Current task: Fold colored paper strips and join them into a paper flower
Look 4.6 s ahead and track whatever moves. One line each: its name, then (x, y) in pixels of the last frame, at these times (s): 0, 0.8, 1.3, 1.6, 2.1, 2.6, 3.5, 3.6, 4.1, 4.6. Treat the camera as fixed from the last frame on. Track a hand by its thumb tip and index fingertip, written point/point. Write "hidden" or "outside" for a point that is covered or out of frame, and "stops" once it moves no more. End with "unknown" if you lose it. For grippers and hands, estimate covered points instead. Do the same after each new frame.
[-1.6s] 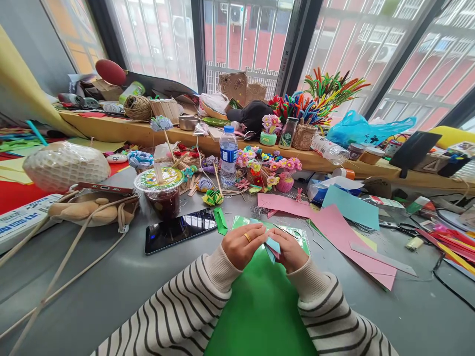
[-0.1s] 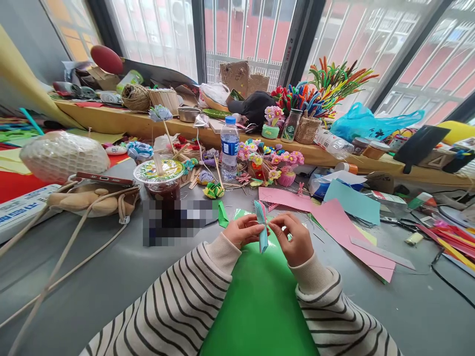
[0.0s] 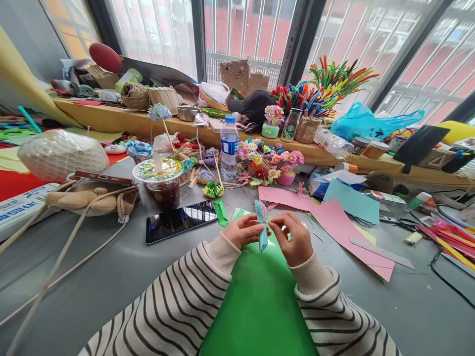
folded blue and pink paper bundle: (262, 226) (268, 229) (268, 226) (262, 222) (266, 221) stops
left hand: (266, 228)/(265, 219) (272, 239)/(272, 234) (272, 237)/(271, 236) (265, 232)/(263, 220) (262, 234)/(269, 217) (260, 230)/(267, 217) (259, 228)/(266, 217) (260, 229)/(268, 219) stops

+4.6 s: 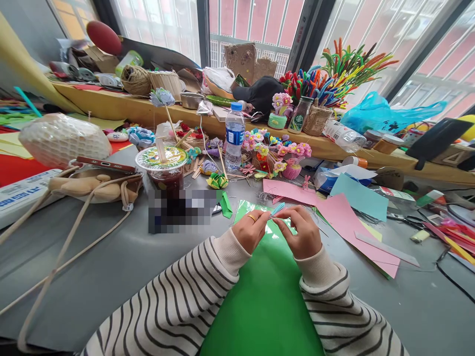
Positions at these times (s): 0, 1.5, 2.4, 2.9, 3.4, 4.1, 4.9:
folded blue and pink paper bundle: (273, 213) (274, 211) (273, 212) (272, 220) (279, 231) (265, 223) (262, 225)
left hand: (263, 221)/(274, 213) (263, 221)/(272, 212) (262, 222)/(272, 214) (264, 226)/(275, 219) (269, 236)/(279, 231) (265, 228)/(271, 222) (265, 228)/(264, 236)
right hand: (276, 219)/(276, 218) (275, 220)/(272, 223) (275, 220)/(272, 220) (276, 218)/(275, 220) (276, 224)/(279, 226) (267, 228)/(271, 219) (265, 224)/(269, 227)

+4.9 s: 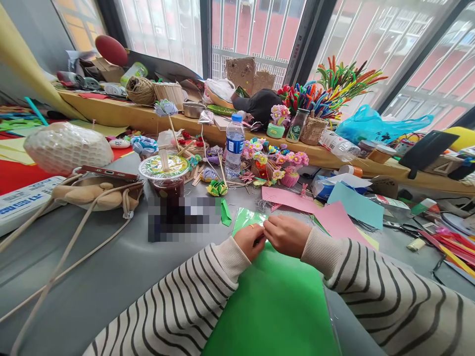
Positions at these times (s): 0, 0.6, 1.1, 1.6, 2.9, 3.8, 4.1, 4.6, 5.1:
left hand: (265, 237)/(264, 244) (264, 235)/(270, 236) (271, 231)/(272, 225) (265, 229)/(268, 230) (266, 225)/(261, 223) (266, 224)/(261, 225) (264, 226)/(266, 227) (267, 227)/(264, 228) (270, 230)/(263, 227)
right hand: (265, 232)/(269, 236) (268, 233)/(272, 236) (276, 229)/(270, 225) (275, 233)/(268, 228) (273, 233)/(269, 227) (276, 232)/(269, 227) (276, 237)/(270, 232) (273, 238)/(272, 236) (274, 234)/(273, 239)

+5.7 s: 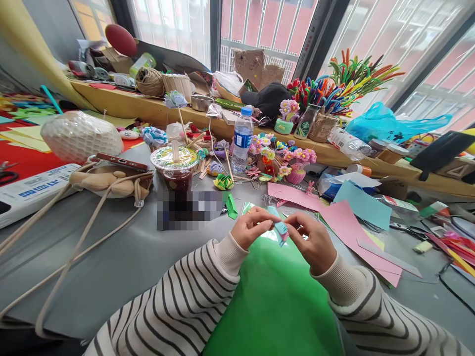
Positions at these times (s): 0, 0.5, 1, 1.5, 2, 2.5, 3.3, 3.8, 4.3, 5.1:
folded blue and pink paper bundle: (279, 226) (272, 224) (272, 222) (276, 219) (273, 222) (273, 222) (263, 238) (278, 226) (283, 222) (283, 222)
left hand: (274, 221)/(280, 222) (279, 231)/(274, 217) (275, 226)/(275, 228) (278, 230)/(273, 223) (240, 150)/(211, 126) (267, 192)/(268, 229) (282, 225)/(276, 247) (284, 232)/(278, 228) (279, 226)/(285, 222) (279, 230)/(277, 221)
right hand: (285, 225)/(284, 230) (280, 229)/(280, 237) (279, 227)/(280, 234) (277, 227)/(279, 235) (279, 225)/(278, 230) (283, 224)/(277, 230) (280, 243)/(276, 239) (288, 231)/(285, 234) (287, 226)/(287, 229) (281, 229)/(281, 232)

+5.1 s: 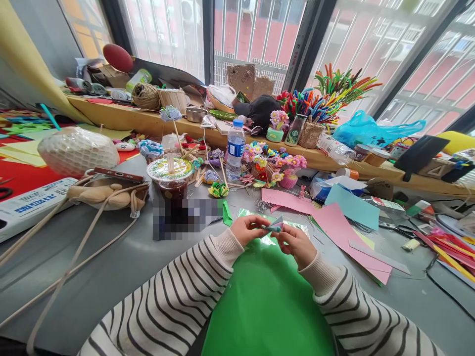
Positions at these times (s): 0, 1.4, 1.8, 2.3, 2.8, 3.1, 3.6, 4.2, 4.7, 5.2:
left hand: (272, 234)/(270, 226) (268, 229)/(272, 232) (271, 231)/(269, 214) (266, 227)/(270, 231) (270, 231)/(272, 228) (269, 226)/(270, 229) (272, 234)/(269, 220) (272, 231)/(267, 222) (269, 231)/(263, 217) (270, 228)/(265, 218)

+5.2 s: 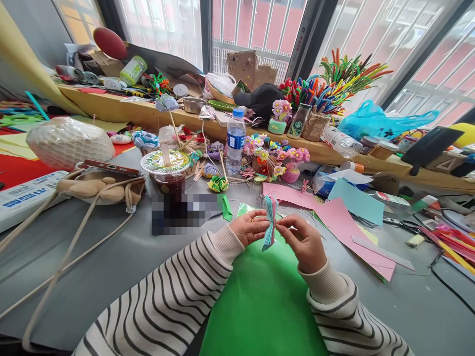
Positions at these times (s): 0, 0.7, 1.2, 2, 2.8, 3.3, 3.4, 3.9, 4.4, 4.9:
folded blue and pink paper bundle: (270, 223) (271, 221) (275, 230) (276, 232) (274, 227) stops
left hand: (272, 224)/(266, 214) (275, 227)/(272, 218) (279, 229)/(281, 231) (284, 235)/(284, 240) (278, 232)/(276, 228) (275, 227)/(269, 222) (275, 228)/(269, 222) (276, 224)/(271, 225) (276, 224)/(272, 230) (275, 227)/(270, 224)

